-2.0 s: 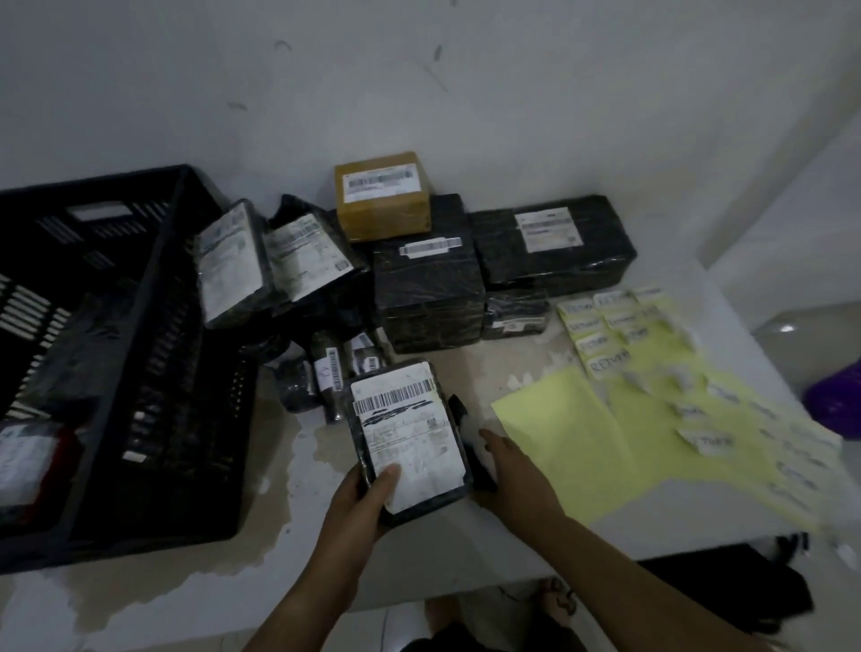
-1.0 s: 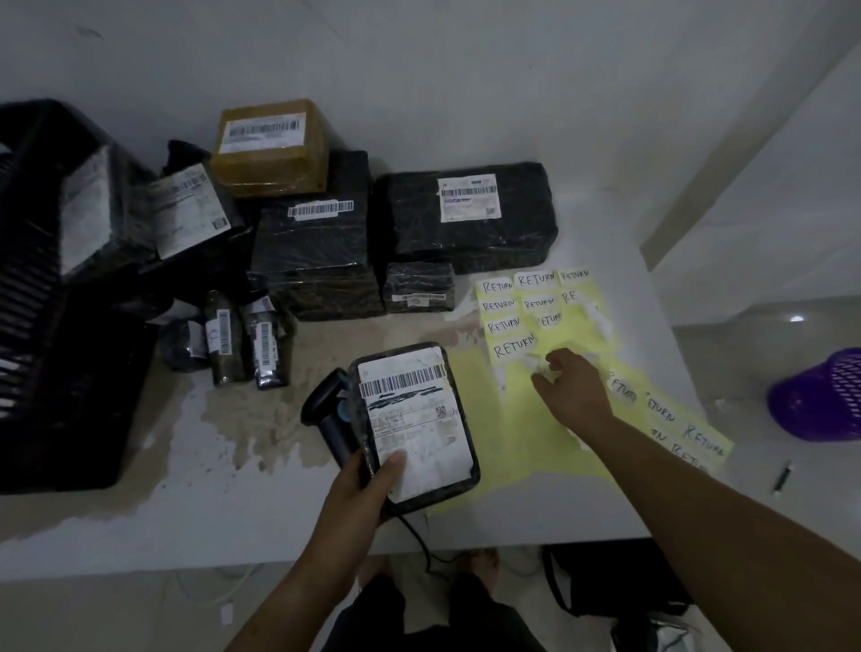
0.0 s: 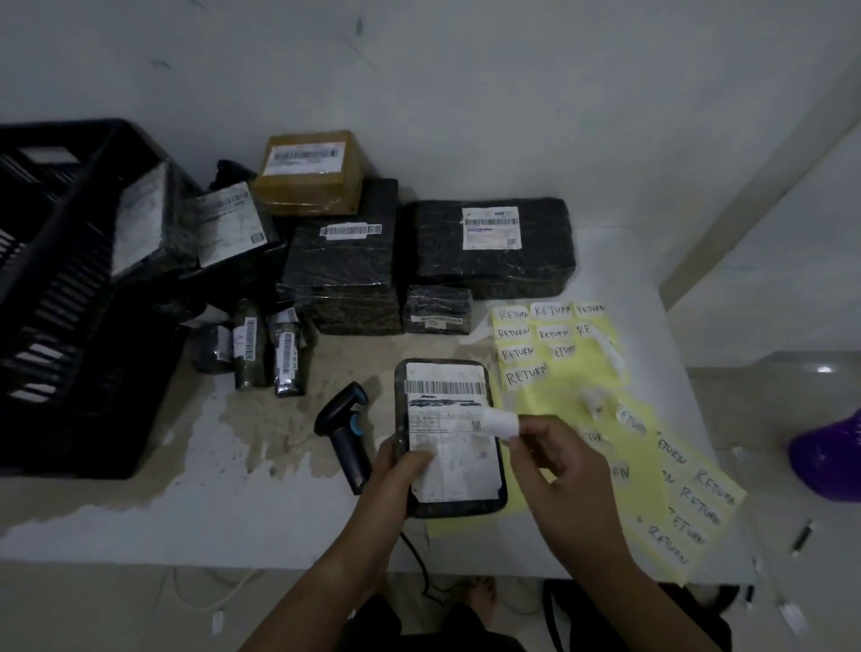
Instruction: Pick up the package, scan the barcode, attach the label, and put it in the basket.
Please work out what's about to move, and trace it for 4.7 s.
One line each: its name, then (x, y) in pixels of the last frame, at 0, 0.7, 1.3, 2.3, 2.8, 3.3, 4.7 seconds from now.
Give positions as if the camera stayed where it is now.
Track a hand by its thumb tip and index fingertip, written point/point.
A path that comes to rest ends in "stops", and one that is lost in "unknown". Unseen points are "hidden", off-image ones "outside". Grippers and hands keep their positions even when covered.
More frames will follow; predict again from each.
flat black package with scribbled shipping label: (451, 437) (451, 433) (457, 431) (455, 440) (455, 447) (460, 435) (268, 361)
white RETURN sticker: (495, 422) (454, 431) (451, 433) (454, 434) (451, 445) (460, 432) (282, 361)
left hand: (426, 450)/(426, 425) (442, 447)/(435, 419) (454, 437)/(438, 412) (447, 430)/(434, 401) (451, 439)/(441, 410) (428, 412)/(442, 405) (107, 366)/(96, 293)
right hand: (515, 440)/(503, 430) (478, 438)/(467, 422) (468, 448)/(451, 426) (460, 421)/(469, 394) (457, 430)/(467, 409) (481, 407)/(475, 395) (251, 327)/(239, 313)

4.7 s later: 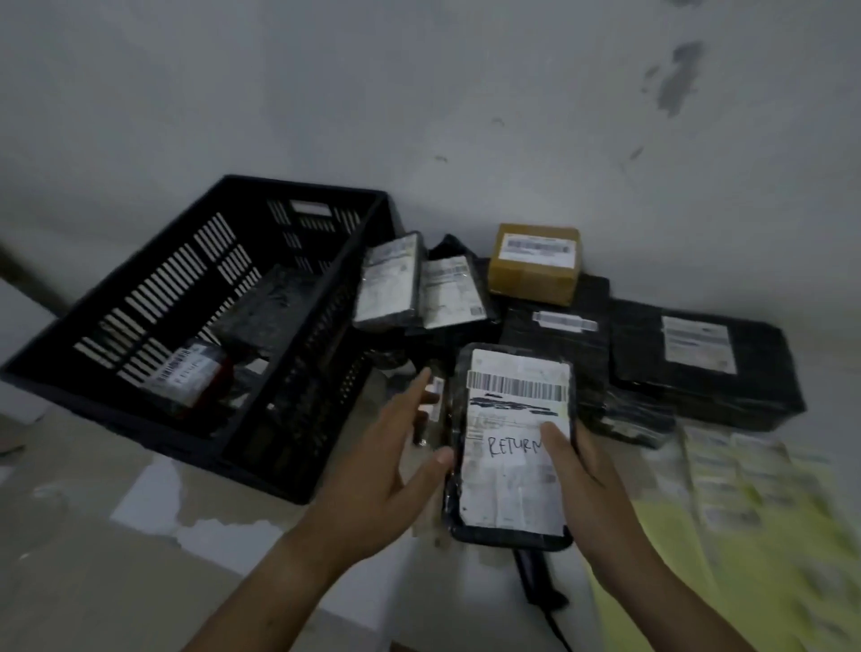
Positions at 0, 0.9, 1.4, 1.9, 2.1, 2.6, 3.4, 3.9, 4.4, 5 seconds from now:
flat black package with scribbled shipping label: (513, 445) (237, 331) (268, 403) (244, 395) (215, 389) stops
slim black package with barcode: (463, 425) (463, 425) (463, 425) (463, 425) (463, 425) (463, 425) (463, 425) (465, 418) (466, 438) (445, 466)
white RETURN sticker: (515, 445) (240, 338) (265, 404) (239, 395) (213, 385) (220, 388) (232, 392) stops
left hand: (452, 440)/(431, 363) (142, 386)/(155, 353) (143, 386)/(156, 351) (143, 386)/(157, 374) (142, 386)/(156, 374) (232, 417)/(246, 385) (403, 516)/(417, 452) (410, 536)/(419, 463) (422, 511)/(425, 460) (409, 479)/(420, 459)
right hand: (542, 421)/(534, 405) (224, 309)/(226, 274) (243, 384)/(254, 363) (223, 372)/(232, 343) (221, 372)/(218, 342) (263, 444)/(247, 393) (471, 440)/(471, 405) (463, 445)/(462, 379) (481, 428)/(491, 424) (501, 482)/(515, 477)

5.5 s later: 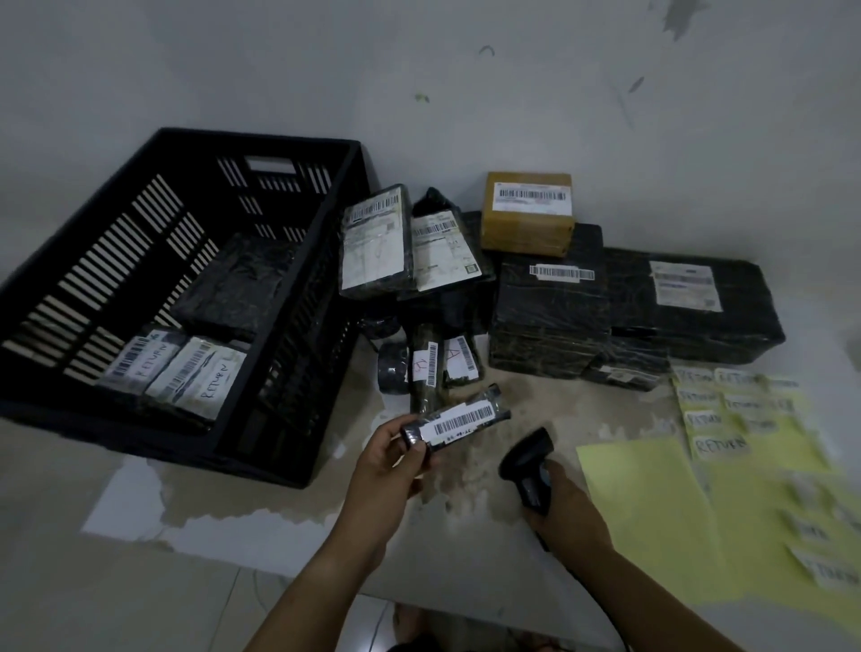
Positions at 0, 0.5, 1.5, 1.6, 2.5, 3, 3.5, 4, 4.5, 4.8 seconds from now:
slim black package with barcode: (456, 419) (526, 414) (588, 433) (588, 436) (580, 430) (544, 436) (521, 441) (558, 445) (691, 501) (721, 531)
black handheld barcode scanner: (530, 470) (646, 493) outside outside outside (633, 473) (545, 460) (569, 470) stops
left hand: (421, 442)/(426, 421) (489, 438)/(493, 412) (552, 465)/(550, 430) (555, 464)/(550, 431) (545, 461)/(544, 431) (514, 466)/(514, 440) (490, 462)/(494, 440) (515, 446)/(524, 429) (630, 485)/(641, 480) (696, 518)/(695, 507)
right hand: (520, 502)/(540, 463) (623, 525)/(619, 472) outside/(761, 602) outside/(762, 614) outside (616, 527)/(618, 494) (534, 506)/(550, 463) (576, 477)/(600, 437) (736, 531)/(742, 491) (785, 548)/(782, 529)

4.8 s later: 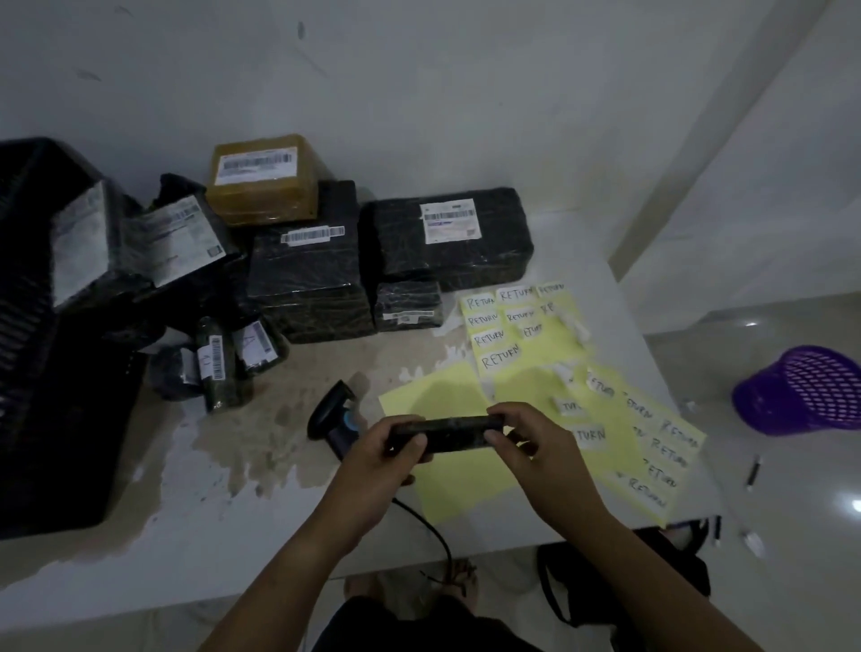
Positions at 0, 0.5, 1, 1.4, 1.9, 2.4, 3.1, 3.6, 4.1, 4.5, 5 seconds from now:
slim black package with barcode: (447, 434) (442, 417) (437, 405) (443, 396) (442, 412) (457, 407) (458, 385) (453, 370) (448, 358) (430, 358) (422, 356)
white RETURN sticker: (587, 436) (587, 436) (587, 425) (487, 409) (450, 413) (461, 406) (466, 381) (462, 366) (457, 354) (435, 358) (430, 355)
left hand: (418, 430)/(425, 420) (407, 426)/(416, 420) (404, 415)/(417, 410) (407, 402)/(412, 376) (409, 399)/(422, 399) (428, 409)/(430, 391) (444, 385)/(453, 367) (434, 369)/(447, 350) (414, 361)/(435, 342) (417, 342)/(400, 340) (411, 348)/(392, 342)
right hand: (491, 431)/(486, 416) (598, 436)/(605, 414) (601, 426)/(605, 428) (507, 403)/(519, 413) (464, 406)/(471, 407) (475, 394)/(498, 378) (469, 379)/(455, 351) (491, 358)/(478, 344) (490, 341)/(477, 319) (456, 342)/(457, 330) (433, 346)/(447, 330)

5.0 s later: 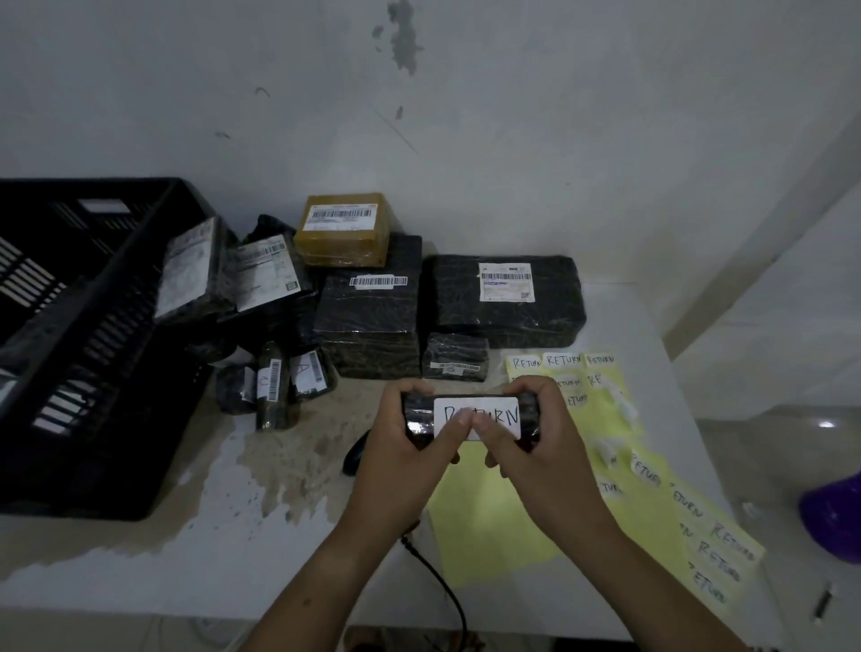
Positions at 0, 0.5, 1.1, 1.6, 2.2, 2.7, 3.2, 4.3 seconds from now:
slim black package with barcode: (471, 418) (423, 403) (170, 351) outside (50, 383) (40, 382) stops
flat black package with white shipping label: (194, 270) (194, 270) (194, 270) (194, 270) (194, 270) (194, 270) (194, 270) (263, 388)
white RETURN sticker: (478, 418) (431, 405) (186, 351) outside (66, 382) (49, 383) stops
left hand: (461, 408)/(443, 398) (413, 422)/(383, 358) outside outside outside outside (46, 351)/(37, 289) (141, 377)/(175, 350)
right hand: (483, 411)/(497, 396) (466, 391)/(452, 388) (212, 350)/(201, 342) outside (85, 366)/(88, 366) (11, 362)/(10, 348) (172, 337)/(174, 296) (274, 431)/(293, 407)

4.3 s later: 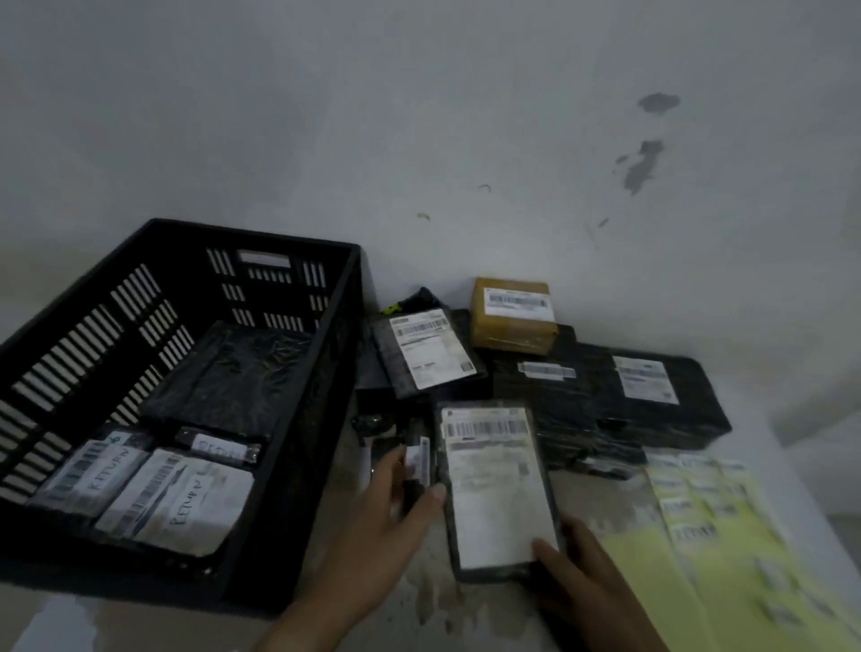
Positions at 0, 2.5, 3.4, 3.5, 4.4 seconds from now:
flat black package with white shipping label: (496, 489) hidden (472, 570) (471, 583) (591, 614)

